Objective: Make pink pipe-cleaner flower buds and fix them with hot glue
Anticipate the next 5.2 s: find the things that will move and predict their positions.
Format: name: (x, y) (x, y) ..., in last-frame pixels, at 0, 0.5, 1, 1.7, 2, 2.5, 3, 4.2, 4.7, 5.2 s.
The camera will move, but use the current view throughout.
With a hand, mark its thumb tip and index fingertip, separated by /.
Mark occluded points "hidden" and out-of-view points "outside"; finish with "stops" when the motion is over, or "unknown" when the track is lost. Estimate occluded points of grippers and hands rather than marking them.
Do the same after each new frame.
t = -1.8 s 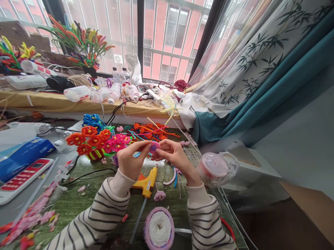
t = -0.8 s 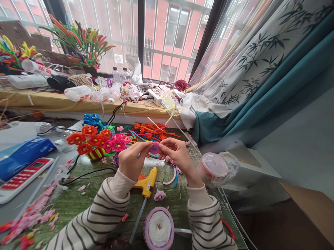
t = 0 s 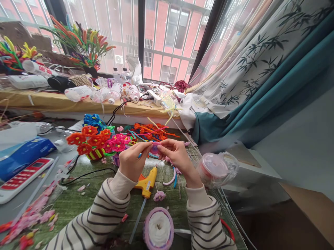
right hand: (157, 147)/(158, 148) (157, 147)/(157, 148) (156, 147)/(157, 148) (156, 147)/(158, 149) (157, 147)/(158, 149) (157, 147)/(158, 149) (158, 147)/(159, 149) (156, 149)/(158, 146) (156, 148)/(158, 142) (157, 147)/(156, 141)

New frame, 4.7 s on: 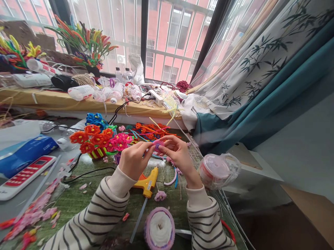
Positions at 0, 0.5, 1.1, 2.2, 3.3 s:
left hand: (154, 147)/(154, 146) (156, 146)/(155, 147) (156, 146)/(154, 143) (156, 151)/(158, 147) (130, 184)/(143, 177)
right hand: (159, 148)/(161, 142) (159, 147)/(159, 141) (159, 146)/(157, 141) (157, 152)/(158, 151) (164, 150)/(163, 149)

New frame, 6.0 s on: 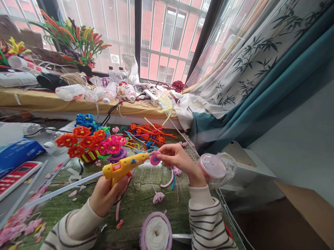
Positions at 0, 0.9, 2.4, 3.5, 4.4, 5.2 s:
yellow hot glue gun: (121, 168) hidden (147, 185) stops
right hand: (156, 157)/(156, 158) (159, 153)/(158, 153) (155, 164)/(154, 157) (157, 160)/(157, 157) (161, 156)/(162, 150) (172, 143)/(173, 148)

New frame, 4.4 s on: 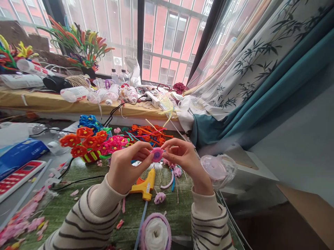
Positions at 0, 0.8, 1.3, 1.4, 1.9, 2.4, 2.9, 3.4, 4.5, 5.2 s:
left hand: (157, 156)/(154, 152) (154, 155)/(152, 153) (156, 154)/(152, 152) (155, 154)/(153, 152) (155, 153)/(153, 151) (154, 153)/(151, 151) (151, 152)/(152, 151) (149, 152)/(151, 150) (150, 153)/(152, 151) (152, 153)/(152, 151)
right hand: (161, 157)/(162, 151) (172, 144)/(173, 149) (163, 147)/(165, 149) (159, 151)/(162, 149) (157, 150)/(158, 152) (169, 144)/(170, 151) (160, 151)/(163, 154) (157, 152)/(160, 151) (155, 150)/(158, 152) (155, 150)/(159, 154)

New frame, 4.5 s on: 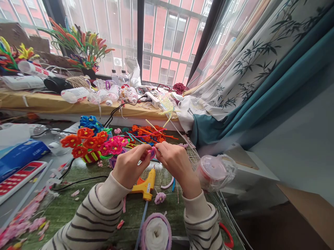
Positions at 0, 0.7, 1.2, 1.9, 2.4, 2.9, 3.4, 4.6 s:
right hand: (156, 150)/(158, 152) (155, 151)/(159, 154) (172, 147)/(171, 149) (171, 151)/(169, 153) (162, 147)/(163, 154) (157, 147)/(154, 153) (153, 156)/(154, 155) (153, 156)/(153, 155)

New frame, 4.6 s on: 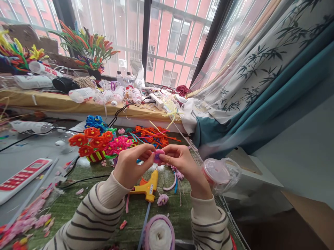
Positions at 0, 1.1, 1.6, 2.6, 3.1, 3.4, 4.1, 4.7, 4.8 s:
right hand: (158, 157)/(158, 156) (158, 160)/(159, 153) (156, 161)/(158, 151) (158, 154)/(158, 152) (162, 150)/(161, 151) (163, 151)/(162, 152) (160, 152)/(161, 156) stops

